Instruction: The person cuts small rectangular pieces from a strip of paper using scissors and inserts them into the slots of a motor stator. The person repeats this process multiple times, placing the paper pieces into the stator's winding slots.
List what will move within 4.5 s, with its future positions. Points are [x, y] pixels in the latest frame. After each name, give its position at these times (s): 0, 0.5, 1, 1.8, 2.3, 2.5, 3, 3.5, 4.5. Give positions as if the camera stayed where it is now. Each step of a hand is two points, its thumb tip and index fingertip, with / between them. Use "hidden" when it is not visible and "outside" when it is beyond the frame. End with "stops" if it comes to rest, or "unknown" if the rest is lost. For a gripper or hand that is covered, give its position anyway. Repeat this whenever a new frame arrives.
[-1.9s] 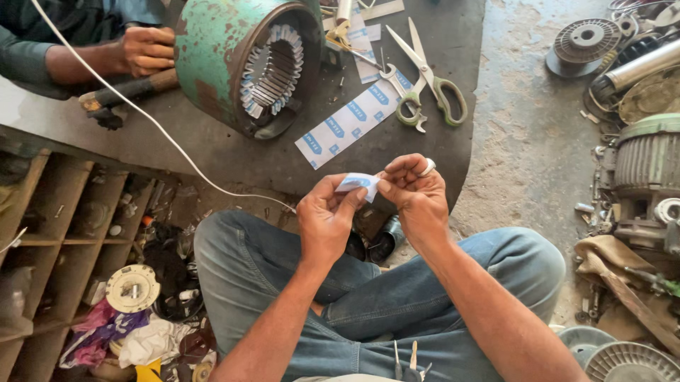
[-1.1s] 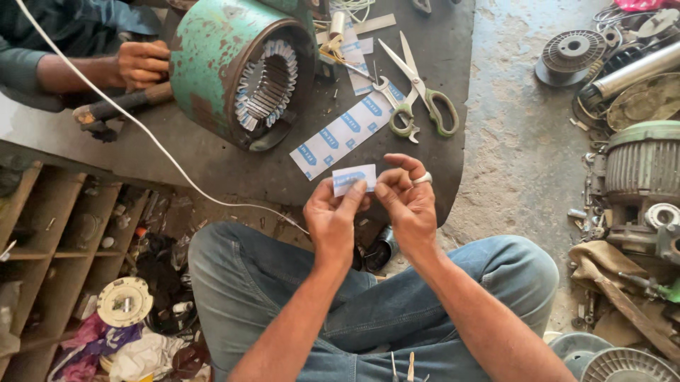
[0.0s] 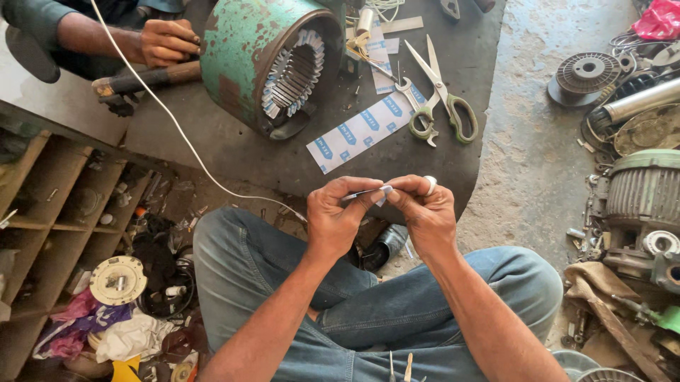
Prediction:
small folded white-and-blue paper piece: [372, 194] [368, 178] [380, 184] [376, 184] [377, 187] [377, 188] [368, 178] [381, 179] [380, 167]
left hand: [380, 193]/[378, 183] [371, 183]/[368, 173] [383, 188]/[378, 181] [380, 192]/[375, 185] [381, 191]/[377, 185] [381, 190]/[378, 184] [373, 182]/[369, 174] [387, 184]/[379, 171] [377, 183]/[383, 169]
right hand: [391, 194]/[387, 190] [402, 192]/[406, 165] [399, 193]/[408, 159] [393, 193]/[413, 166] [398, 188]/[421, 161] [396, 187]/[418, 164] [393, 190]/[406, 160] [393, 188]/[413, 164] [413, 112]/[415, 86]

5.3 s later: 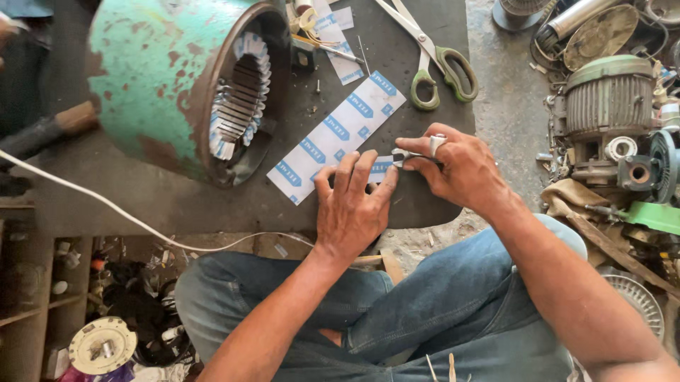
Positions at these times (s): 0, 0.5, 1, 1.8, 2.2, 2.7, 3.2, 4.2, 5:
small folded white-and-blue paper piece: [381, 168] [380, 168] [374, 166] [385, 173] [386, 168] [407, 192] [429, 195] [377, 166] [379, 166]
silver open-ended wrench: [441, 161] [435, 152] [440, 165] [477, 152] [487, 155] [474, 156] [481, 154] [450, 158] [444, 161]
left hand: [383, 191]/[393, 169] [380, 190]/[390, 169] [380, 190]/[382, 175] [396, 179]/[386, 162] [413, 164]/[384, 155] [369, 198]/[385, 193] [419, 209]/[412, 192] [369, 186]/[395, 167] [402, 233]/[393, 171]
right hand: [408, 162]/[402, 142] [401, 155]/[393, 136] [402, 169]/[395, 153] [432, 127]/[439, 105] [435, 132]/[440, 108] [433, 136]/[437, 115] [436, 133]/[442, 109] [412, 160]/[404, 138] [409, 159]/[399, 141]

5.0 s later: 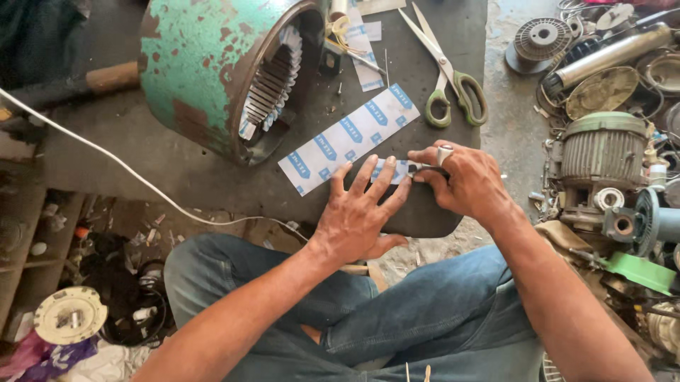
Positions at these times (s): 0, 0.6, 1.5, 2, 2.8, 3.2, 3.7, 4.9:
small folded white-and-blue paper piece: [390, 171] [385, 167] [359, 178] [373, 183] [412, 182] [409, 201] [393, 191] [387, 208]
silver open-ended wrench: [455, 172] [447, 174] [423, 117] [407, 133] stops
left hand: [402, 239]/[403, 177] [395, 235]/[395, 177] [374, 194]/[361, 179] [384, 195]/[363, 177] [424, 192]/[408, 172] [408, 222]/[408, 199] [378, 194]/[374, 184] [369, 199]/[368, 198]
right hand: [419, 169]/[412, 150] [414, 170]/[409, 152] [436, 111]/[438, 81] [395, 121]/[436, 68] [424, 127]/[429, 108] [415, 180]/[408, 163] [412, 186]/[408, 182] [390, 225]/[385, 192]

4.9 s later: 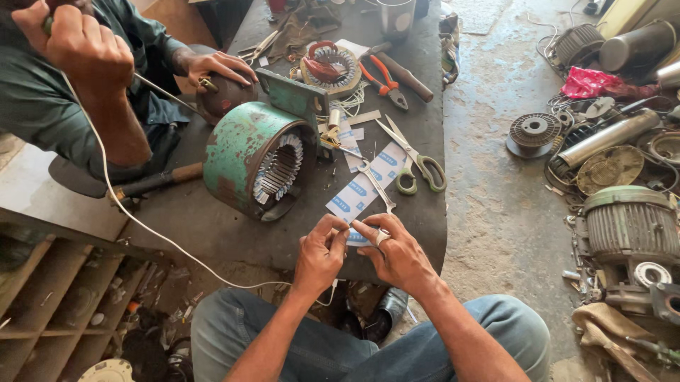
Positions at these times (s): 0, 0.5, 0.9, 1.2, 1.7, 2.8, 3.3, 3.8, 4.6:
small folded white-and-blue paper piece: [359, 237] [373, 220] [393, 203] [390, 204] [389, 210] [386, 208] [383, 212] [374, 215] [318, 203]
green motor stator housing: [260, 157] [260, 157] [260, 157] [273, 161] [253, 163] [237, 164] [243, 159] [246, 180] [245, 169]
left hand: [346, 231]/[346, 230] [332, 216]/[325, 204] [325, 92]/[301, 47] [318, 138]/[299, 107] [304, 136]/[281, 103] [298, 165]/[251, 132] [260, 150]/[227, 116] [317, 226]/[266, 205] [259, 246]/[224, 206]
right hand: [362, 250]/[353, 221] [374, 230]/[372, 209] [393, 216]/[396, 196] [388, 215]/[391, 194] [386, 221]/[389, 198] [385, 221]/[387, 198] [383, 224]/[385, 200] [376, 227]/[376, 205] [319, 210]/[321, 195]

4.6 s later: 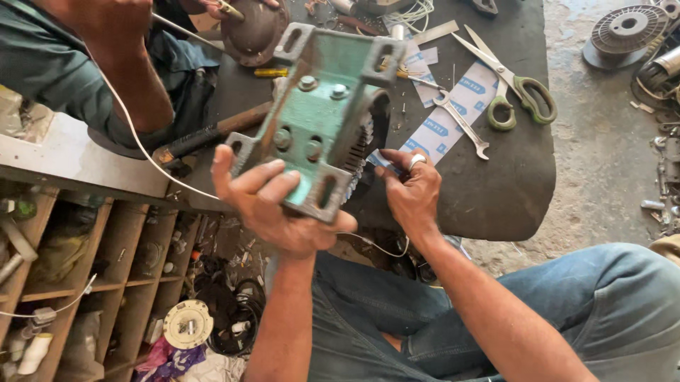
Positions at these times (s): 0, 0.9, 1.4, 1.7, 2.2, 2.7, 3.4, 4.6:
green motor stator housing: [317, 129] [324, 117] [314, 127] [316, 128] [320, 130] [317, 132] [331, 133] [345, 146]
left hand: [349, 231]/[294, 179] [327, 228]/[305, 158] [315, 219]/[300, 167] [318, 221]/[301, 169] [315, 228]/[302, 173] [313, 232]/[297, 177] [263, 179]/[284, 157] [373, 233]/[295, 167]
right hand: [381, 168]/[384, 150] [372, 167]/[369, 155] [370, 176]/[377, 154] [370, 172]/[376, 166] [377, 167]/[372, 153] [377, 162]/[369, 157] [381, 158]/[382, 161] [421, 143]/[411, 122]

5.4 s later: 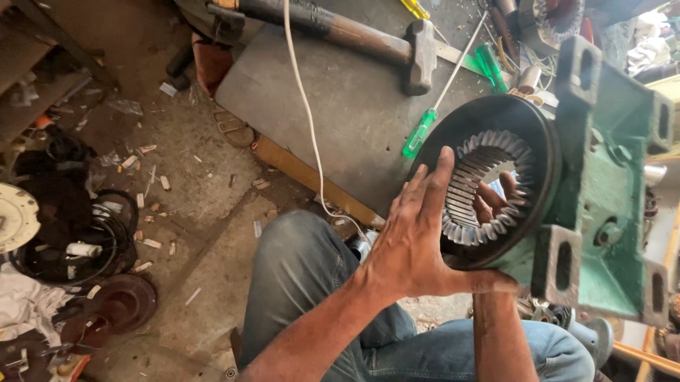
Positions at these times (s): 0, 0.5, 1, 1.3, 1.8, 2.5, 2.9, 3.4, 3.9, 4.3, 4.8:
green motor stator housing: [526, 189] [541, 183] [359, 133] [345, 133] [373, 126] [378, 138] [387, 130] [488, 160] [524, 145] [529, 117] [522, 100]
left hand: [499, 291]/[433, 158] [470, 251]/[448, 143] [299, 200]/[317, 186] [283, 198]/[310, 193] [322, 189]/[328, 171] [325, 202]/[334, 184] [342, 190]/[342, 170] [449, 211]/[432, 189] [542, 110]/[487, 114] [582, 35]/[518, 54] [590, 10]/[538, 20]
right hand: [522, 207]/[505, 178] [488, 223]/[499, 199] [470, 238]/[492, 197] [472, 237]/[485, 197] [475, 240]/[482, 205] [467, 236]/[472, 198] [473, 236]/[475, 203] [467, 223]/[472, 198] [472, 222]/[475, 199] [580, 229]/[581, 216] [555, 230]/[574, 215]

